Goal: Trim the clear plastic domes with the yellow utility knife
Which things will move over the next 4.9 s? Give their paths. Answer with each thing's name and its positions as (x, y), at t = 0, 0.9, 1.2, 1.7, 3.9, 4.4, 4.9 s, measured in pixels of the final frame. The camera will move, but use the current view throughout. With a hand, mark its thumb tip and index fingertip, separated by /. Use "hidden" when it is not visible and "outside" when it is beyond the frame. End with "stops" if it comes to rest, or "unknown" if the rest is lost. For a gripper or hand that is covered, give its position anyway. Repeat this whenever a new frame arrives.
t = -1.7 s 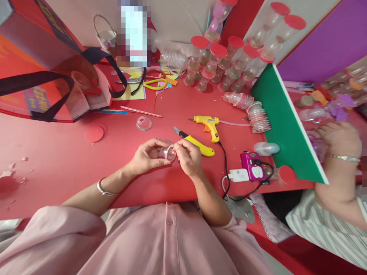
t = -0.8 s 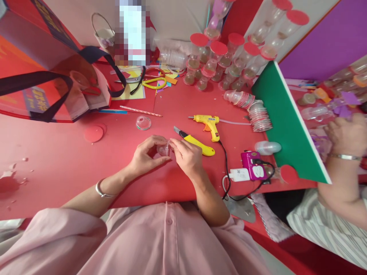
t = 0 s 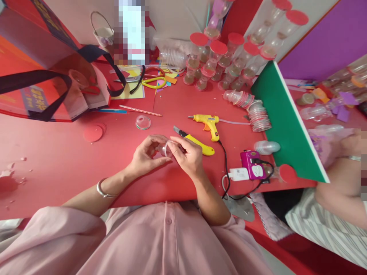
clear plastic dome: (164, 149) (164, 148) (147, 136) (147, 144) (133, 133) stops
yellow utility knife: (196, 142) (196, 142) (196, 142) (196, 142) (196, 142) (196, 145) (204, 144)
left hand: (169, 162)/(165, 144) (167, 157)/(166, 140) (142, 134)/(147, 131) (156, 147)/(147, 136) unknown
right hand: (171, 143)/(169, 140) (178, 141)/(173, 137) (190, 154)/(183, 150) (194, 162)/(196, 154) (189, 179)/(198, 157) (195, 160)/(197, 145) (206, 157)/(205, 141)

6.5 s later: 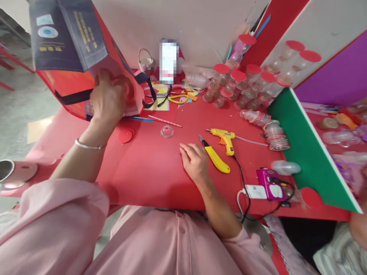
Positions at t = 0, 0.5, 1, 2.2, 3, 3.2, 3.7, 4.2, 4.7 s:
clear plastic dome: (167, 131) (167, 131) (171, 131) (182, 144) (180, 143) (180, 144) (180, 144) (181, 146) (181, 147)

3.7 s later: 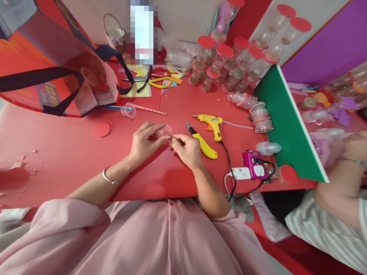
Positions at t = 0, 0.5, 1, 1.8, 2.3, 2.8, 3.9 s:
left hand: (169, 137)/(165, 126) (168, 134)/(168, 128) (168, 134)/(167, 128) (169, 135)/(170, 130) (167, 133)/(167, 127) (170, 137)/(169, 131) (170, 139)/(169, 133)

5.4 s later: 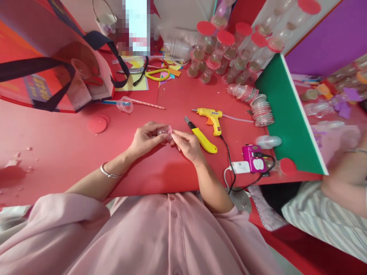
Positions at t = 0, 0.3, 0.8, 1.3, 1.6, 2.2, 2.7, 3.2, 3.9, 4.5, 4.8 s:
left hand: (169, 136)/(168, 127) (169, 136)/(169, 130) (169, 139)/(169, 131) (168, 138)/(169, 128) (168, 135)/(171, 134) (167, 135)/(171, 136) (160, 128)/(165, 120) (166, 135)/(168, 126) (167, 136)/(168, 126) (169, 139)/(166, 126) (168, 140)/(164, 128)

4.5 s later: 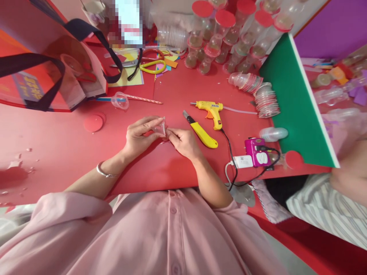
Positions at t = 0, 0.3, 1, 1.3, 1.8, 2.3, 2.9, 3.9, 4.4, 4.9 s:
left hand: (165, 135)/(163, 122) (165, 136)/(161, 123) (166, 138)/(162, 124) (171, 141)/(168, 131) (157, 123)/(159, 117) (160, 124)/(161, 120) (163, 125)/(163, 125) (161, 126)/(164, 125) (163, 127)/(163, 119) (160, 129)/(161, 121)
right hand: (166, 132)/(162, 137) (167, 133)/(166, 135) (169, 130)/(164, 134) (169, 130)/(168, 137) (172, 128)/(166, 126) (167, 133)/(162, 131) (167, 132)/(162, 133) (166, 132)/(166, 134) (166, 133)/(164, 134) (170, 128)/(168, 129)

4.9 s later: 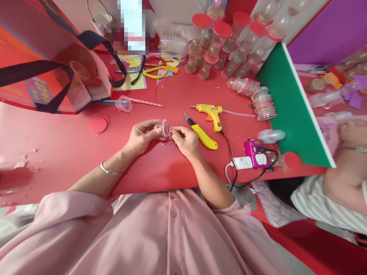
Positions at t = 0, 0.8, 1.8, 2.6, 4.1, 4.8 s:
left hand: (162, 131)/(162, 123) (164, 128)/(164, 121) (165, 131)/(166, 125) (161, 130)/(165, 125) (158, 119)/(162, 128) (162, 124)/(164, 126)
right hand: (172, 129)/(170, 131) (171, 134)/(168, 134) (171, 135)/(167, 138) (177, 127)/(177, 136) (165, 138)/(169, 143) (166, 135)/(163, 137)

